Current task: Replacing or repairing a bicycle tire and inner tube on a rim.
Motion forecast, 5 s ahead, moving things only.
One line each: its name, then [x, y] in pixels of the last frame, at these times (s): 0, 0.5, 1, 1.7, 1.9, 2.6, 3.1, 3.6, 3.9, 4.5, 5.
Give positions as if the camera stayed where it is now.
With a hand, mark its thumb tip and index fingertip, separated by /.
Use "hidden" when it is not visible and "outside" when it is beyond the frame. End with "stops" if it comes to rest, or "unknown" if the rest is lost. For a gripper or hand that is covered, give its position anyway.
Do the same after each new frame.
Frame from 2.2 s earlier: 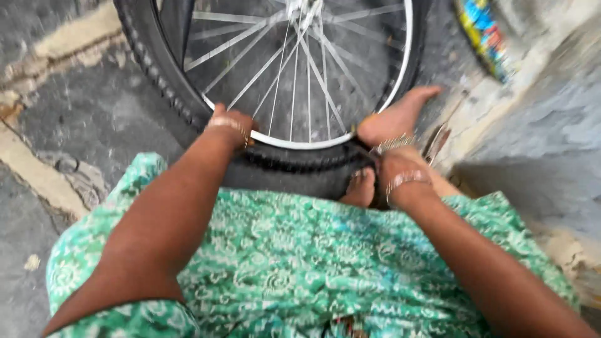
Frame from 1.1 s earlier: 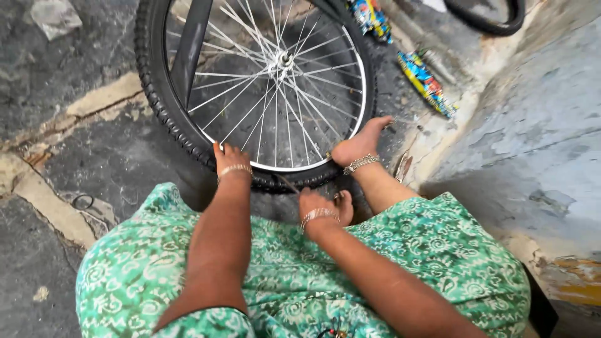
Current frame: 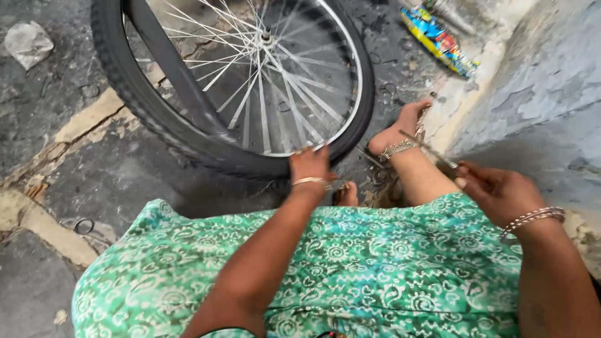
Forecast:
bicycle wheel with black tire: [258, 45] [268, 23] [279, 32] [282, 43] [284, 44] [290, 44] [282, 47] [282, 50] [281, 38] [286, 37] [279, 29]
black inner tube: [174, 70] [231, 74] [252, 115] [260, 130] [259, 132] [232, 134] [206, 129] [205, 127] [197, 111] [200, 99] [192, 93]
red-handled screwdriver: [439, 160] [397, 150] [373, 144] [362, 129] stops
left hand: [337, 179]/[326, 142] [267, 132]/[253, 93] [298, 158]/[299, 136] [293, 160]/[295, 153] [295, 162]/[297, 156] [294, 151]/[288, 142] [297, 155]/[282, 159] [298, 157]/[282, 160] [297, 161]/[280, 165] [283, 164]/[284, 148] [284, 163]/[285, 150]
right hand: [459, 184]/[463, 171] [430, 144]/[429, 137] [379, 154]/[381, 149] [342, 130]/[342, 123] [338, 140]/[340, 135] [341, 149]/[347, 149] [304, 146]/[330, 157] [313, 142]/[325, 148] [298, 148]/[322, 159] [323, 157]/[325, 147] [320, 138]/[330, 140]

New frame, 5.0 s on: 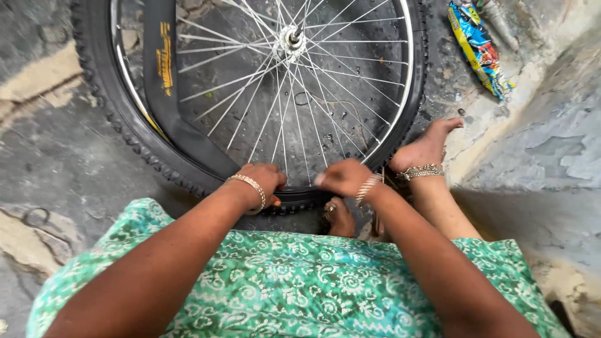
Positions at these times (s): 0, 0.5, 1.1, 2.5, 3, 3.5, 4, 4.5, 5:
bicycle wheel with black tire: [289, 43] [295, 56] [289, 62] [291, 66] [295, 72] [301, 76] [299, 69] [291, 58] [306, 56]
black inner tube: [171, 113] [189, 119] [189, 109] [360, 159] [338, 158] [364, 148] [370, 135] [368, 122] [402, 109]
left hand: [277, 207]/[280, 188] [266, 210]/[276, 180] [270, 215]/[285, 177] [217, 192]/[229, 183] [198, 179]/[214, 167] [220, 193]/[236, 187] [256, 231]/[251, 208] [230, 214]/[237, 185] [295, 209]/[300, 187]
right hand: [321, 182]/[332, 180] [340, 180]/[367, 183] [292, 223]/[298, 183] [279, 160]/[273, 137] [244, 171]/[241, 159] [269, 199]/[268, 197] [270, 215]/[287, 216] [322, 161]/[312, 145] [355, 187]/[357, 183]

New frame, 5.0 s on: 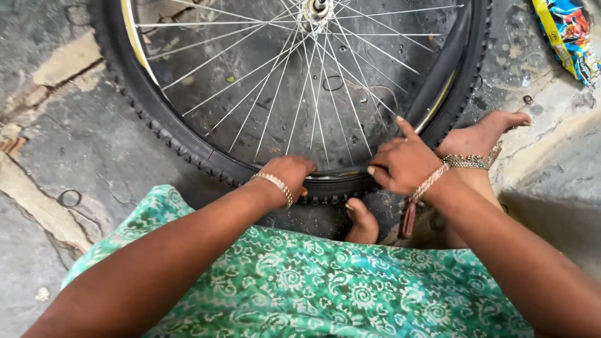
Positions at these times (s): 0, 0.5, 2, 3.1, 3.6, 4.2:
bicycle wheel with black tire: [315, 13] [300, 11] [284, 14] [283, 17] [273, 27] [284, 25]
left hand: [304, 194]/[311, 170] [306, 211]/[300, 186] [314, 202]/[290, 189] [235, 191]/[229, 158] [251, 217]/[262, 181] [222, 200]/[234, 158]
right hand: [373, 172]/[375, 167] [331, 171]/[368, 180] [329, 168]/[361, 179] [361, 146]/[385, 154] [284, 191]/[285, 167] [315, 204]/[317, 182]

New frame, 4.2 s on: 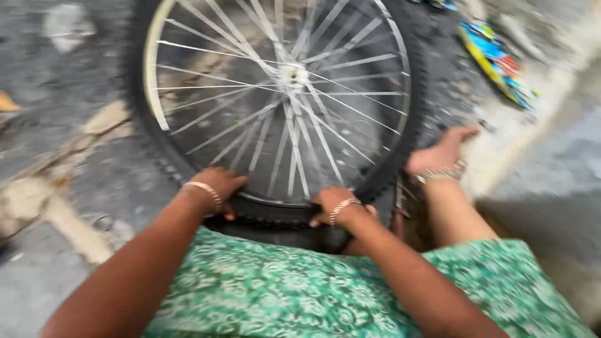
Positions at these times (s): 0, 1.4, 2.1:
bicycle wheel with black tire: [291, 77] [279, 57] [287, 70]
flat metal tire lever: hidden [407, 131] [225, 154]
left hand: [231, 221]/[244, 185] [179, 145]/[155, 161] [168, 151]/[153, 142]
right hand: [316, 229]/[318, 210] [426, 186]/[430, 162] [254, 159]/[245, 147]

